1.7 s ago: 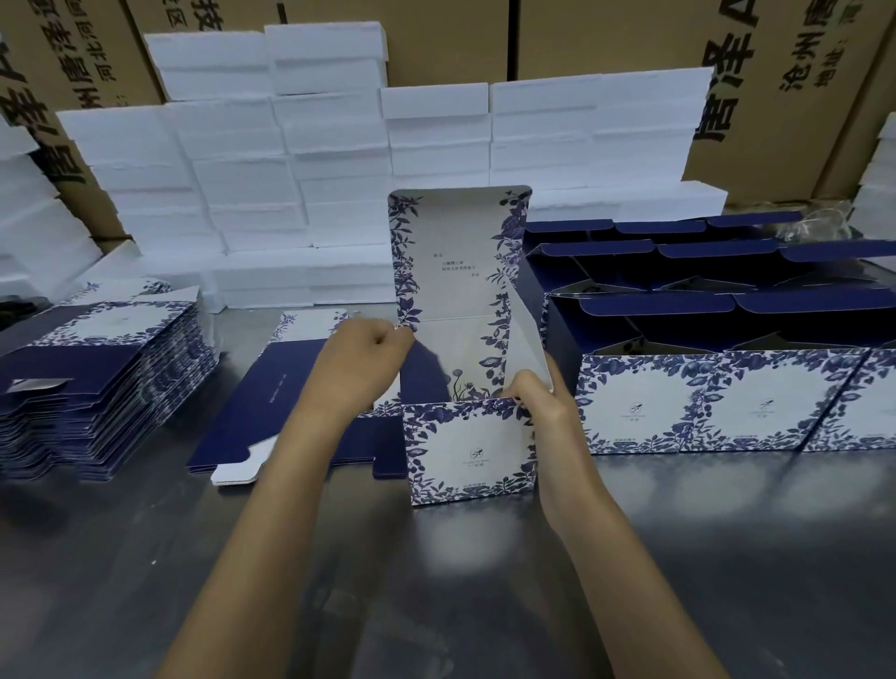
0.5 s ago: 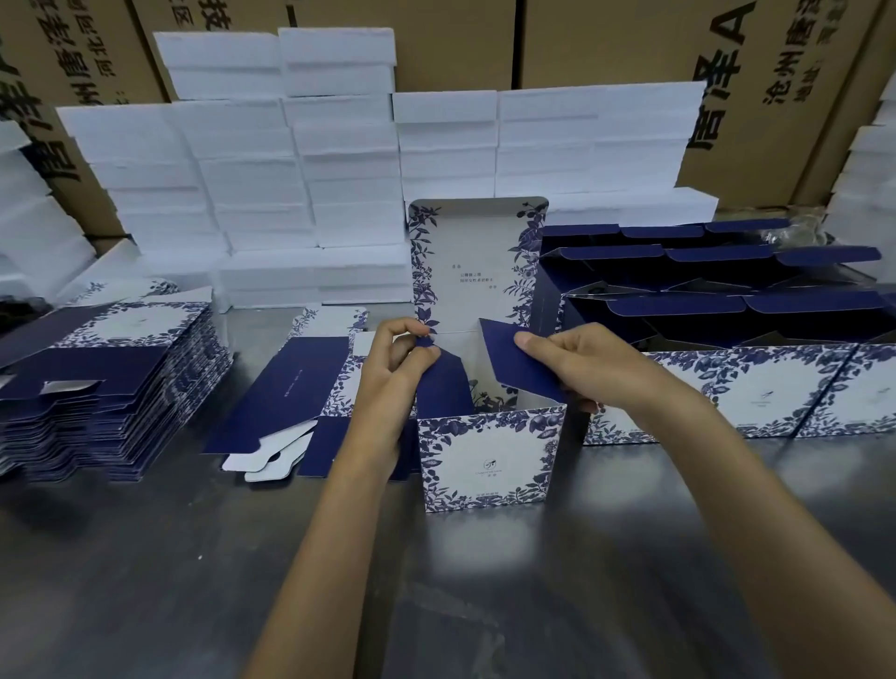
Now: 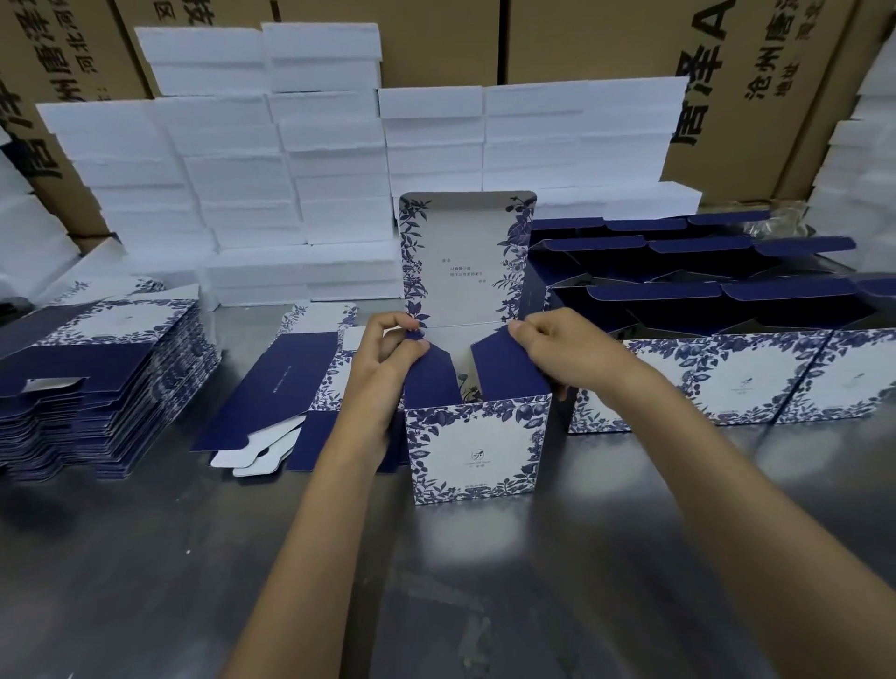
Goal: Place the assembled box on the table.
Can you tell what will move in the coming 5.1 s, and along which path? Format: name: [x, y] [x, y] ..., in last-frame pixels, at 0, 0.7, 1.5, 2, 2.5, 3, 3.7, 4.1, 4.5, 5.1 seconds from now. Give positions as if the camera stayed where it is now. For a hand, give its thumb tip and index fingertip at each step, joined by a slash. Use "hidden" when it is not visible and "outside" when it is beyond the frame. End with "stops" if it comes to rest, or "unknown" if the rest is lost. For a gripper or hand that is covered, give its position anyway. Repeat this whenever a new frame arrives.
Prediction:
navy and white floral cardboard box: [476, 423] [474, 425] [492, 434] [493, 439] [492, 439] [494, 443] [504, 437] [504, 437] [505, 437] [497, 419]
left hand: [427, 341]/[420, 325] [406, 327]/[419, 310] [457, 326]/[466, 331] [463, 329]/[472, 338] [455, 325]/[463, 342] [438, 324]/[449, 349] [492, 368]/[480, 372] [502, 417]/[495, 402] [486, 423]/[491, 400] [492, 456]/[441, 367]
right hand: [512, 320]/[538, 354] [530, 332]/[506, 303] [479, 322]/[478, 332] [480, 331]/[484, 341] [506, 334]/[503, 349] [532, 341]/[535, 354] [497, 431]/[496, 398] [498, 422]/[502, 406] [520, 420]/[518, 401] [548, 418]/[543, 371]

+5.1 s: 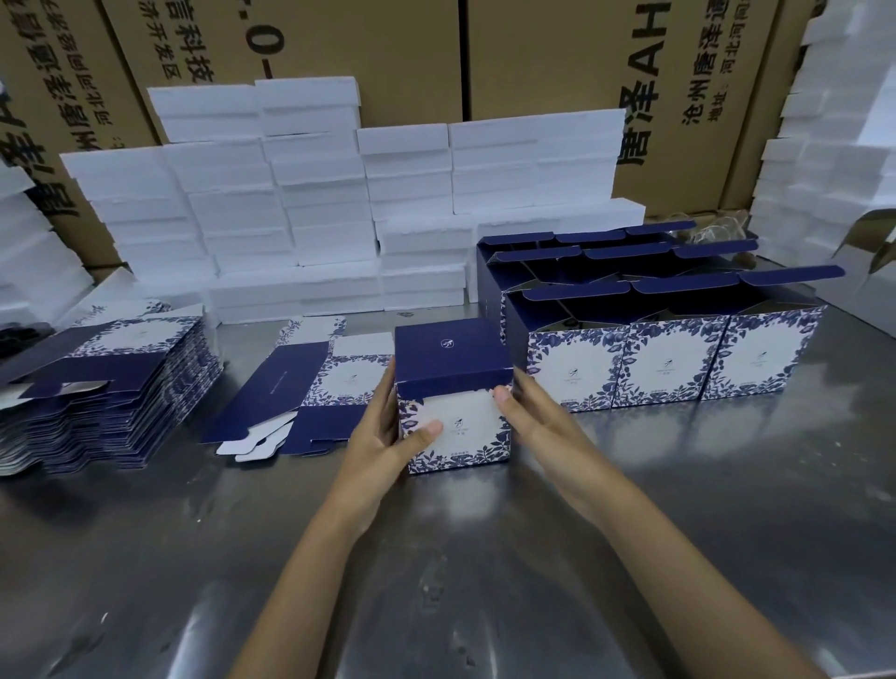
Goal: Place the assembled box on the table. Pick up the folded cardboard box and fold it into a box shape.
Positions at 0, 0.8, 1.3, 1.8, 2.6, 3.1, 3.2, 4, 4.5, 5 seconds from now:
navy and white floral cardboard box: [454, 399] [592, 142] [644, 201] stops
navy and white floral cardboard box: [316, 384] [316, 384] [316, 384] [316, 384] [322, 384] [317, 386] [330, 394] [392, 325] [387, 324] [406, 356]
left hand: [447, 427]/[405, 358] [573, 176]/[546, 100] [637, 224]/[613, 198] [607, 211]/[628, 210] [384, 392]/[349, 381] [389, 367]/[366, 389] [386, 357]/[377, 377] [338, 347]/[258, 311] [338, 373]/[298, 304] [359, 391]/[399, 356]
right hand: [489, 393]/[487, 357] [638, 135]/[639, 116] [668, 203]/[679, 204] [623, 204]/[625, 204] [415, 411]/[411, 398] [388, 397]/[385, 395] [398, 391]/[392, 384] [451, 378]/[462, 339] [447, 378]/[452, 345] [449, 359]/[435, 361]

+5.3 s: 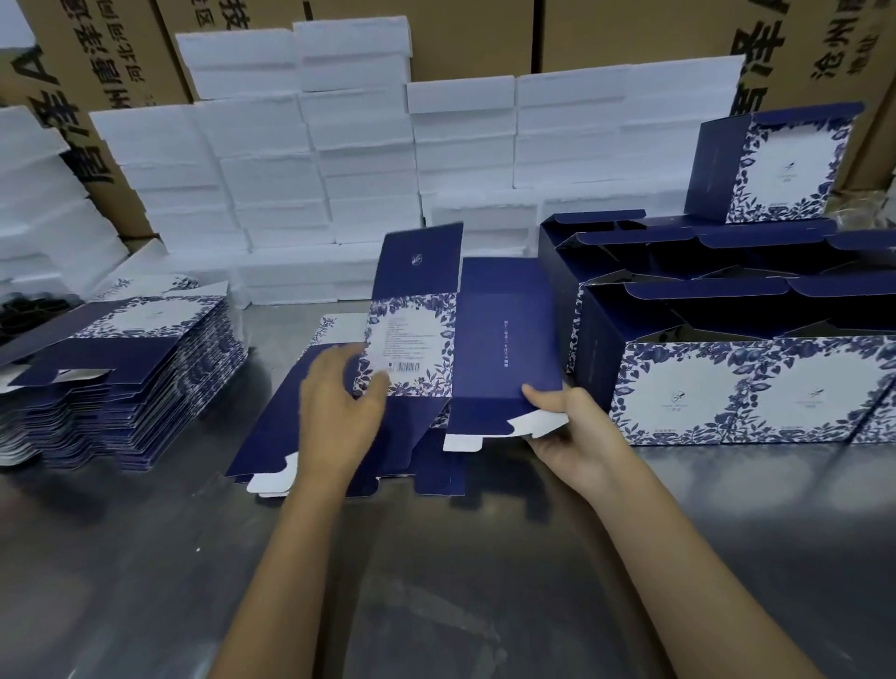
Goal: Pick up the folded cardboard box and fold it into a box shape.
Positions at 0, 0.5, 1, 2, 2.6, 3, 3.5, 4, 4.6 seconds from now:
navy and white floral cardboard box: [456, 350] [433, 367] [435, 365] [445, 372] [467, 349] [455, 364] stops
left hand: [382, 370]/[368, 343] [357, 351]/[356, 346] [333, 332]/[356, 340] [358, 351]/[351, 355] [449, 374]/[446, 314] [441, 374]/[437, 339] [426, 375]/[431, 341] stops
right hand: [517, 394]/[514, 370] [503, 393]/[486, 384] [503, 381]/[483, 381] [521, 371]/[507, 374] [521, 382]/[491, 339] [475, 398]/[496, 347] [485, 420]/[522, 434] [490, 393]/[534, 421] [513, 346]/[525, 361]

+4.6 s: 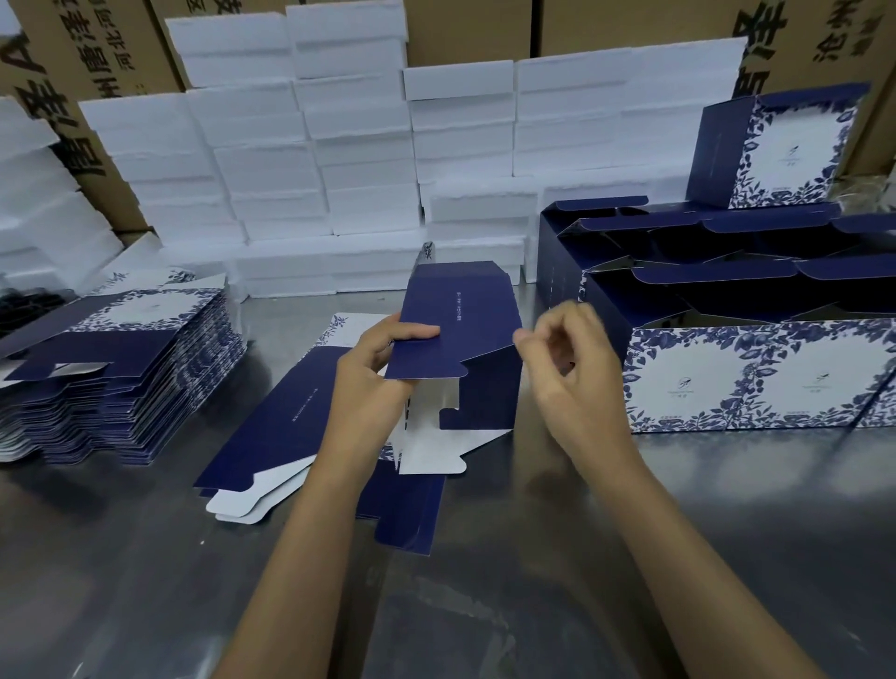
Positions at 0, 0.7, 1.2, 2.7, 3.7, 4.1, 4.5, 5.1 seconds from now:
navy and white floral cardboard box: [456, 354] [475, 356] [479, 355] [480, 352] [476, 358] [475, 357] [477, 352] [473, 347]
left hand: [433, 364]/[439, 331] [463, 354]/[459, 330] [469, 352]/[465, 332] [446, 391]/[461, 416] [471, 360]/[475, 338] [464, 356]/[472, 336] [453, 355]/[473, 342] [483, 394]/[472, 367]
right hand: [517, 333]/[529, 349] [485, 359]/[487, 335] [478, 358]/[475, 333] [490, 355]/[489, 326] [485, 359]/[484, 340] [499, 358]/[486, 339] [515, 366]/[525, 297] [540, 352]/[513, 314]

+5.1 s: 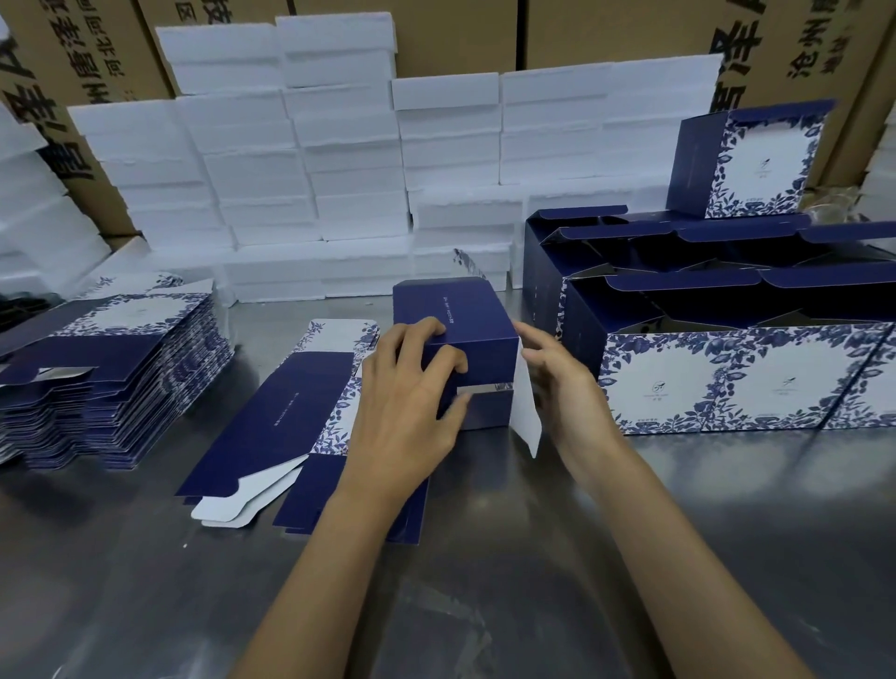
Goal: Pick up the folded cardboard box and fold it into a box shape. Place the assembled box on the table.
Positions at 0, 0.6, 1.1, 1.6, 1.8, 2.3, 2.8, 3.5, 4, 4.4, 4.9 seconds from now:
navy and white floral cardboard box: [455, 351] [454, 350] [481, 355] [479, 352] [473, 346] [471, 370] [475, 380] [480, 381] [485, 380] [456, 386] [445, 399]
left hand: [465, 397]/[454, 371] [434, 378]/[402, 315] [415, 377]/[429, 330] [410, 369]/[429, 335] [413, 356]/[411, 326] [384, 322]/[404, 311] [420, 345]/[409, 372] [426, 322]/[411, 348] [436, 309]/[419, 327] [405, 316]/[405, 292] [397, 329]/[399, 301]
right hand: [519, 357]/[494, 319] [460, 395]/[492, 339] [484, 368]/[513, 345] [475, 358]/[505, 334] [507, 330]/[508, 322] [531, 309]/[523, 305] [476, 350]/[499, 312] [487, 352]/[511, 311] [495, 348]/[514, 313] [486, 320]/[480, 310] [480, 342]/[519, 376]

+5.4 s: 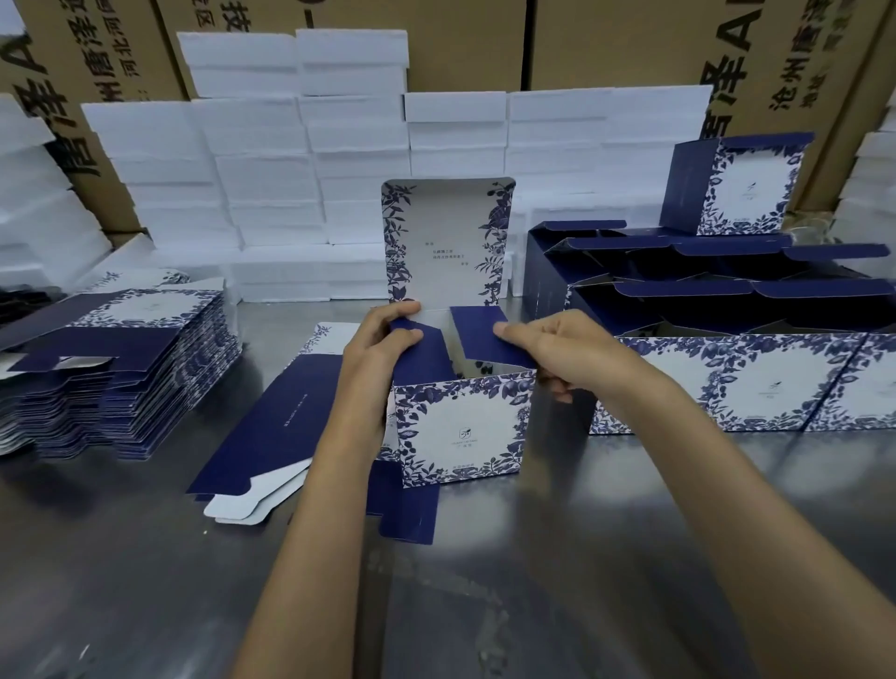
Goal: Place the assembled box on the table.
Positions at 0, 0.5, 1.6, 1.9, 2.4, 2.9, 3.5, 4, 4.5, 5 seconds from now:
navy and white floral cardboard box: [461, 399] [460, 405] [476, 425] [490, 439] [488, 443] [488, 440] [534, 438] [543, 441] [546, 438] [549, 436]
left hand: [418, 332]/[423, 304] [420, 335]/[425, 310] [419, 339]/[431, 313] [466, 320]/[472, 333] [450, 320]/[457, 336] [439, 322]/[452, 341] [490, 309]/[495, 298] [543, 415]/[535, 394] [536, 412]/[532, 396] [525, 407]/[526, 398]
right hand: [496, 328]/[532, 356] [498, 328]/[535, 346] [518, 328]/[495, 310] [479, 323]/[477, 341] [494, 330]/[493, 348] [502, 323]/[507, 343] [525, 412]/[524, 357] [539, 429]/[544, 393] [550, 418]/[544, 388] [563, 418]/[554, 388]

